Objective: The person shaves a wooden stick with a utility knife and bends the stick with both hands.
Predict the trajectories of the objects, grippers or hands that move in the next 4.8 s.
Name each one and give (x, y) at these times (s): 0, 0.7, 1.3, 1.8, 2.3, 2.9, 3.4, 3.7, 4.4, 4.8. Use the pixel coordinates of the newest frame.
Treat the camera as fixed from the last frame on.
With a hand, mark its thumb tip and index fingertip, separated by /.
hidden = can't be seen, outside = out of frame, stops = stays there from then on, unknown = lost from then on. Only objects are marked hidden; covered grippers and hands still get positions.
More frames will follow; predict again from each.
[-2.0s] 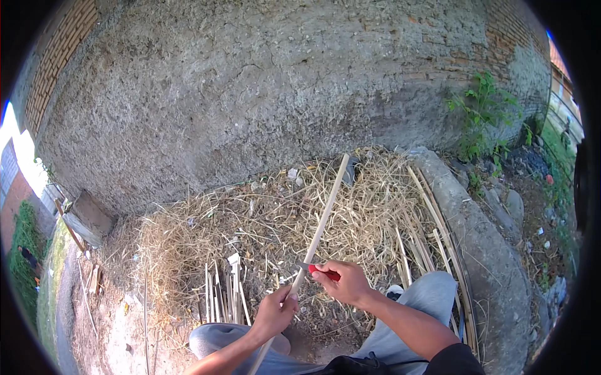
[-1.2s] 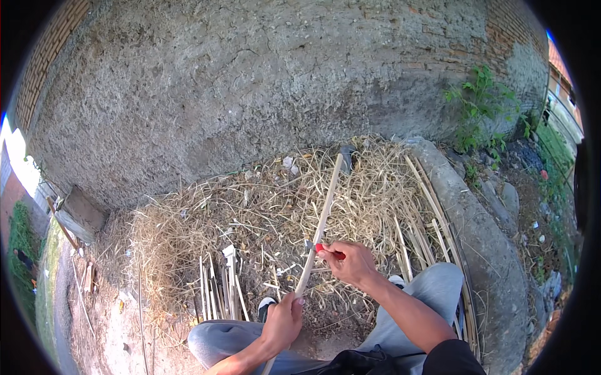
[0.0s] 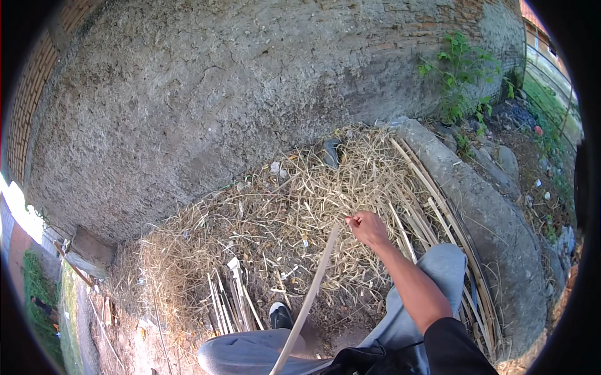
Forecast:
long flat wooden stick: (303, 314) (291, 278) (278, 235) (270, 237) (271, 237) (275, 239) (277, 242) (281, 242) (286, 234) (283, 233)
red utility knife: (355, 221) (365, 213) (377, 207) (375, 207) (375, 208) (378, 209) (377, 211) (376, 209) (389, 203) (385, 205)
left hand: outside (273, 302)/(274, 304) (275, 242)/(261, 246) (276, 243)/(258, 244) (275, 244)/(258, 245) (283, 245)/(264, 247) (285, 247)/(266, 253) (284, 242)/(268, 261) (288, 244)/(277, 236) (283, 241)/(279, 235)
right hand: (349, 220)/(354, 226) (352, 190)/(349, 202) (372, 182)/(370, 189) (370, 182)/(366, 189) (370, 184)/(367, 190) (371, 184)/(372, 192) (372, 185)/(373, 196) (371, 179)/(366, 189) (390, 176)/(380, 183) (388, 177)/(378, 183)

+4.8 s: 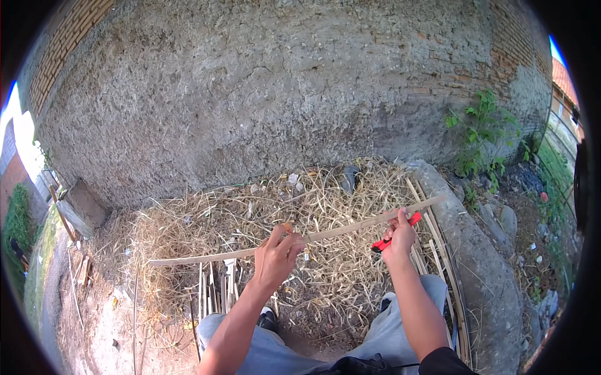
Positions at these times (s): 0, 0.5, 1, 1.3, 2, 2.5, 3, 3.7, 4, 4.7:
long flat wooden stick: (300, 239) (295, 240) (295, 244) (295, 249) (298, 252) (314, 265) (309, 260) (306, 273) (304, 272) (317, 274)
red utility knife: (396, 232) (390, 237) (390, 238) (388, 236) (384, 235) (368, 243) (341, 259) (328, 275) (326, 274) (338, 279)
left hand: (301, 246)/(298, 240) (292, 246)/(294, 241) (297, 249)/(296, 245) (297, 252)/(295, 247) (294, 258)/(294, 252) (306, 273)/(299, 283) (305, 266)/(314, 276) (299, 280)/(310, 290) (299, 281)/(308, 292) (306, 287)/(316, 297)
right hand: (404, 208)/(394, 212) (397, 212)/(387, 215) (383, 215)/(383, 218) (384, 217)/(383, 216) (385, 212)/(378, 208) (367, 221)/(361, 226) (333, 260)/(335, 253) (319, 276)/(329, 277) (317, 277)/(326, 279) (328, 282)/(335, 282)

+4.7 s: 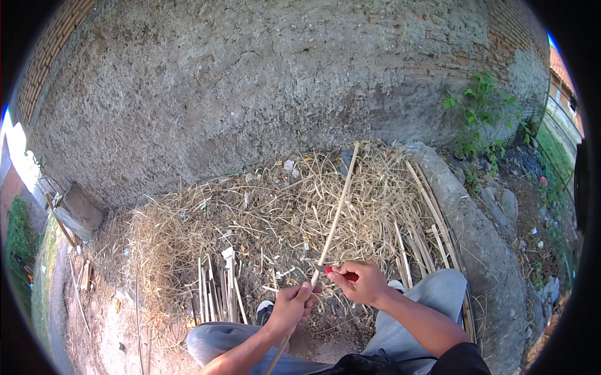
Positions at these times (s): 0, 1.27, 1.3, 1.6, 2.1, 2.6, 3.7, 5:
long flat wooden stick: (318, 268) (315, 300) (311, 303) (306, 306) (294, 262) (309, 265) (326, 283) (310, 268)
red utility knife: (341, 273) (361, 235) (358, 236) (373, 232) (371, 246) (333, 262) (354, 238) (332, 269)
left hand: (308, 283)/(319, 293) (287, 346)/(292, 356) (282, 352)/(288, 361) (264, 372)/outside (293, 296)/(295, 303) (303, 280)/(312, 285) (320, 306)/(325, 316) (305, 282)/(309, 291)
right hand: (331, 276)/(338, 276) (347, 239)/(353, 244) (350, 237)/(356, 244) (365, 230)/(371, 238) (357, 248)/(363, 244) (323, 265)/(331, 265) (343, 243)/(351, 246) (322, 272)/(330, 271)

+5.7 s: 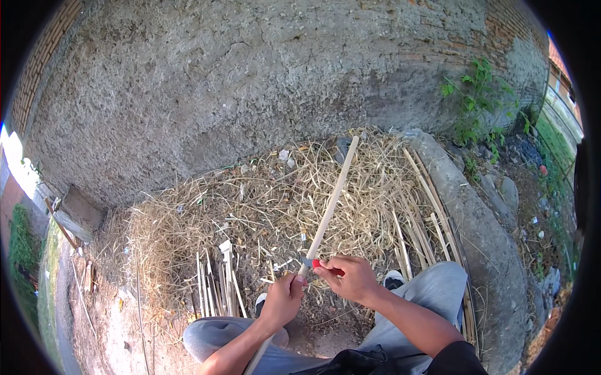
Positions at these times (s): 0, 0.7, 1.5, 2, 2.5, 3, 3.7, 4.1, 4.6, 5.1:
long flat wooden stick: (306, 264) (305, 262) (312, 269) (311, 288) (299, 304) (259, 292) (306, 254) (307, 258) (299, 267) (302, 271)
red utility knife: (327, 266) (325, 257) (338, 242) (356, 227) (359, 222) (353, 259) (326, 261) (329, 264) (320, 264) (326, 253)
left hand: (300, 277)/(301, 285) (301, 275)/(301, 282) (305, 289)/(305, 292) (294, 323)/(292, 325) (262, 360)/(262, 362) (237, 349)/(241, 355) (297, 274)/(307, 282) (301, 274)/(308, 283) (294, 284)/(301, 295) (296, 294)/(299, 303)
right hand: (318, 272)/(326, 269) (315, 260)/(324, 257) (326, 245)/(335, 248) (346, 225)/(353, 232) (351, 221)/(357, 226) (343, 241)/(346, 250) (320, 265)/(328, 261) (320, 267)/(331, 267) (312, 268)/(322, 266) (318, 256)/(325, 254)

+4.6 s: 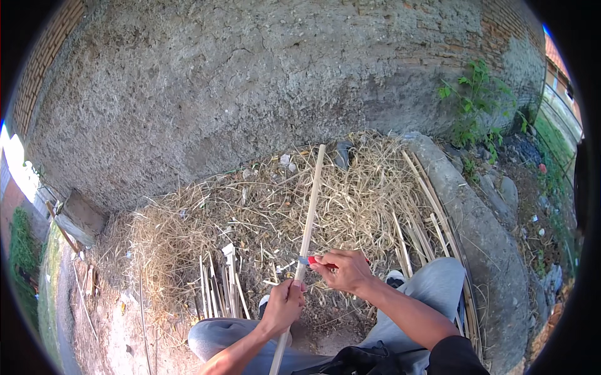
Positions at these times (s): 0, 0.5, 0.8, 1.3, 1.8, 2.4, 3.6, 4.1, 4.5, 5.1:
long flat wooden stick: (301, 265) (304, 269) (305, 272) (308, 280) (309, 292) (270, 309) (303, 235) (284, 236) (280, 237) (286, 236)
red utility knife: (322, 262) (328, 252) (329, 248) (339, 237) (347, 229) (371, 228) (423, 200) (411, 203) stops
left hand: (297, 283)/(304, 293) (299, 292)/(302, 301) (299, 298)/(303, 306) (299, 314)/(300, 319) (291, 338)/(293, 342) outside (269, 250)/(266, 241) (265, 242)/(260, 239) (269, 246)/(261, 242) (270, 244)/(261, 243)
right hand: (314, 266)/(323, 264) (319, 255)/(327, 253) (320, 249)/(327, 250) (330, 238)/(337, 240) (339, 230)/(345, 236) (363, 224)/(368, 230) (430, 172)/(424, 174) (423, 173)/(417, 180) (422, 173)/(415, 179) (416, 172)/(412, 177)

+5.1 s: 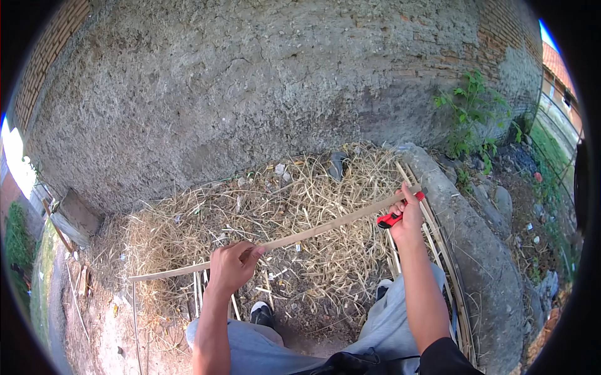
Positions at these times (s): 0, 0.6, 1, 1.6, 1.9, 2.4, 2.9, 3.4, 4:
long flat wooden stick: (278, 244) (274, 243) (272, 245) (272, 247) (271, 246) (269, 225) (292, 248) (301, 255) (307, 271)
red utility knife: (399, 211) (401, 208) (397, 212) (398, 212) (400, 210) (391, 208) (353, 224) (323, 252) (329, 261)
left hand: (262, 251)/(253, 249) (265, 257)/(253, 245) (257, 254)/(253, 246) (257, 254)/(257, 244) (267, 256)/(263, 248) (255, 244)/(250, 241) (284, 256)/(297, 267) (306, 261)/(308, 273) (313, 280)/(307, 282)
right hand: (406, 183)/(402, 188) (406, 184)/(405, 186) (407, 187)/(403, 189) (405, 185)/(404, 189) (411, 182)/(406, 189) (391, 187)/(388, 190) (347, 223)/(347, 217) (319, 258)/(324, 250) (331, 264)/(331, 262)

